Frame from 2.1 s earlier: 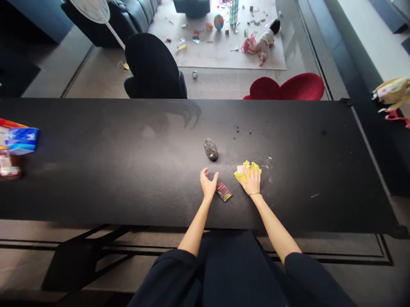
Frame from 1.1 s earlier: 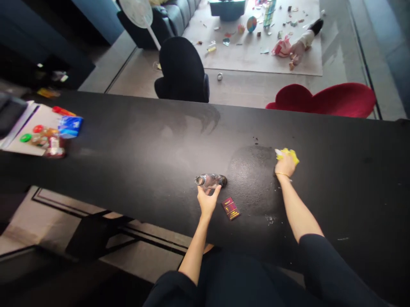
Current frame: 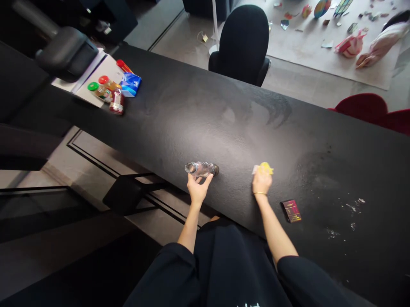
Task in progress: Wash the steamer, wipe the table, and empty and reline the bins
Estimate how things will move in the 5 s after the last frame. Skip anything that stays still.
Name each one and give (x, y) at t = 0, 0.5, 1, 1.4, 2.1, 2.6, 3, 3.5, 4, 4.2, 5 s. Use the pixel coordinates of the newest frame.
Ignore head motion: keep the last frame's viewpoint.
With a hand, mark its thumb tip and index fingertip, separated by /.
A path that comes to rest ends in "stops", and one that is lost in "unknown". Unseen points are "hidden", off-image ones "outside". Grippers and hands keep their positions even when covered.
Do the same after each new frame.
yellow cleaning cloth: (264, 170) (220, 163) (326, 172) (277, 144) (313, 144) (353, 203) (326, 224) (302, 230) (311, 245) (355, 263) (368, 268)
clear plastic bottle with dark contents: (202, 170) (206, 173) (254, 165) (253, 166) (263, 162) (266, 159) stops
left hand: (211, 175)/(198, 166) (213, 178)/(202, 169) (259, 172)/(251, 159) (259, 173)/(246, 162) (273, 171)/(259, 157) (265, 193)/(250, 181) (303, 222)/(300, 207) (277, 228)/(282, 221) (281, 227)/(287, 221) (282, 231)/(290, 225) (319, 243)/(327, 240)
right hand: (257, 175)/(257, 169) (220, 168)/(214, 163) (316, 167)/(314, 160) (273, 149)/(269, 143) (307, 147)/(305, 141) (353, 214)/(348, 201) (328, 231)/(321, 221) (302, 240)/(294, 226) (310, 256)/(301, 244) (358, 272)/(347, 257) (372, 281)/(361, 265)

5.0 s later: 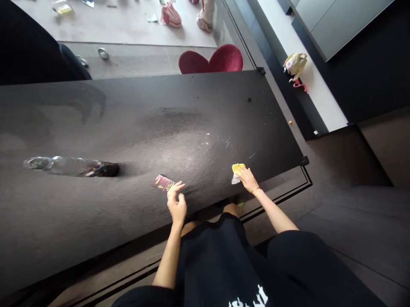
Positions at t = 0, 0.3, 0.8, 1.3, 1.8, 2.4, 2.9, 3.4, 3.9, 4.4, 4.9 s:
yellow cleaning cloth: (238, 171) (253, 138) (261, 130) (247, 169) (266, 121) (270, 159) (241, 157) (185, 135) (211, 140) (163, 156) (188, 162)
left hand: (181, 194)/(184, 186) (212, 184)/(214, 176) (262, 186)/(261, 179) (268, 194)/(267, 188) (287, 165)/(284, 161) (297, 157)/(292, 155) (278, 150)/(273, 150) (256, 144)/(253, 151) stops
right hand: (242, 177)/(235, 173) (254, 144)/(249, 139) (264, 131)/(258, 128) (252, 175)/(245, 175) (268, 122)/(262, 122) (274, 157)/(272, 163) (246, 155)/(243, 161) (188, 132)/(182, 135) (210, 141)/(211, 148) (167, 153)/(160, 160) (193, 156)/(189, 166)

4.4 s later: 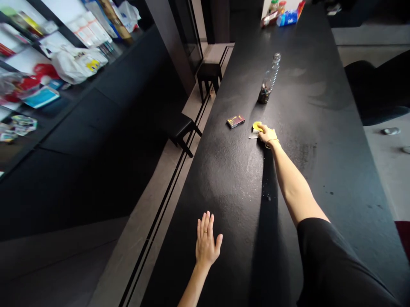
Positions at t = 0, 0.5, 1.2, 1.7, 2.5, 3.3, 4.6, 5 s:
yellow cleaning cloth: (258, 129) (242, 141) (241, 194) (261, 195) (257, 213) (252, 198) (360, 209) (312, 160)
right hand: (258, 132)/(255, 126) (246, 149)/(238, 141) (243, 188)/(232, 189) (262, 197)/(250, 190) (258, 204)/(247, 201) (249, 197)/(238, 193) (358, 206)/(363, 198) (310, 160)/(305, 152)

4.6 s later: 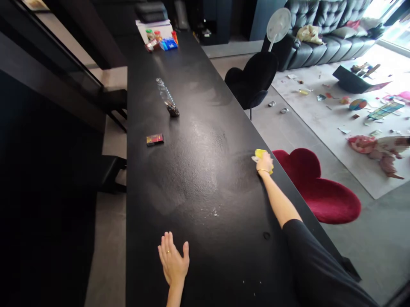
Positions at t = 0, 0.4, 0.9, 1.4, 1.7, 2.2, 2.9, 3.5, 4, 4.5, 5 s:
yellow cleaning cloth: (263, 159) (228, 143) (235, 142) (215, 176) (211, 208) (219, 254) (233, 265) (303, 258) (279, 267) (305, 232) (253, 275)
left hand: (184, 241)/(168, 233) (183, 241)/(168, 232) (184, 241)/(167, 232) (185, 240)/(168, 231) (184, 242)/(169, 232) (181, 247)/(169, 234) outside/(191, 283) outside/(185, 301) outside/(187, 299) outside/(188, 298) outside/(189, 296)
right hand: (261, 158)/(261, 152) (226, 144)/(222, 140) (234, 142)/(231, 137) (215, 181)/(205, 176) (215, 208)/(202, 203) (218, 253)/(205, 257) (236, 266)/(223, 259) (306, 268)/(301, 249) (287, 275)/(284, 254) (306, 238)/(300, 223) (259, 286)/(248, 269)

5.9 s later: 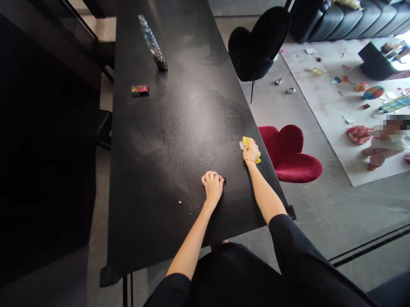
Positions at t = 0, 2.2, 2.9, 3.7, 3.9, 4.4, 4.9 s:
yellow cleaning cloth: (249, 148) hidden (180, 189) (170, 224) (179, 221) (180, 230) (180, 237)
small black ring: (224, 180) (240, 164) stops
left hand: (222, 178)/(222, 179) (237, 161)/(237, 161) (132, 225)/(143, 219) (157, 230)/(164, 220) (173, 226)/(177, 211) (175, 233)/(183, 222) (170, 250)/(178, 232)

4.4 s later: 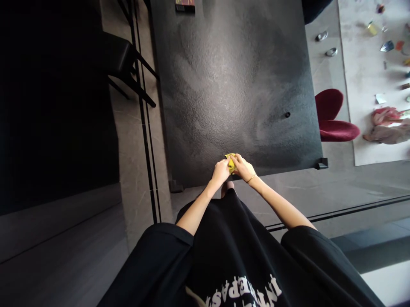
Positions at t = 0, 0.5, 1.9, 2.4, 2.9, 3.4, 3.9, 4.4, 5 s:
yellow cleaning cloth: (231, 163) (230, 168) (250, 154) (209, 160) (204, 164) (230, 166) (233, 138) (236, 133) (245, 158)
left hand: (227, 164)/(233, 157) (224, 174)/(230, 163) (199, 162)/(200, 156) (177, 170)/(179, 164) (180, 171)/(182, 166) (181, 168)/(184, 165) (186, 172)/(189, 168) (171, 175)/(174, 170) (183, 173)/(184, 169)
right hand: (234, 168)/(229, 156) (231, 171)/(231, 166) (244, 156)/(251, 149) (212, 162)/(210, 156) (197, 169)/(199, 166) (230, 170)/(228, 164) (233, 143)/(230, 134) (231, 140)/(228, 132) (244, 166)/(241, 158)

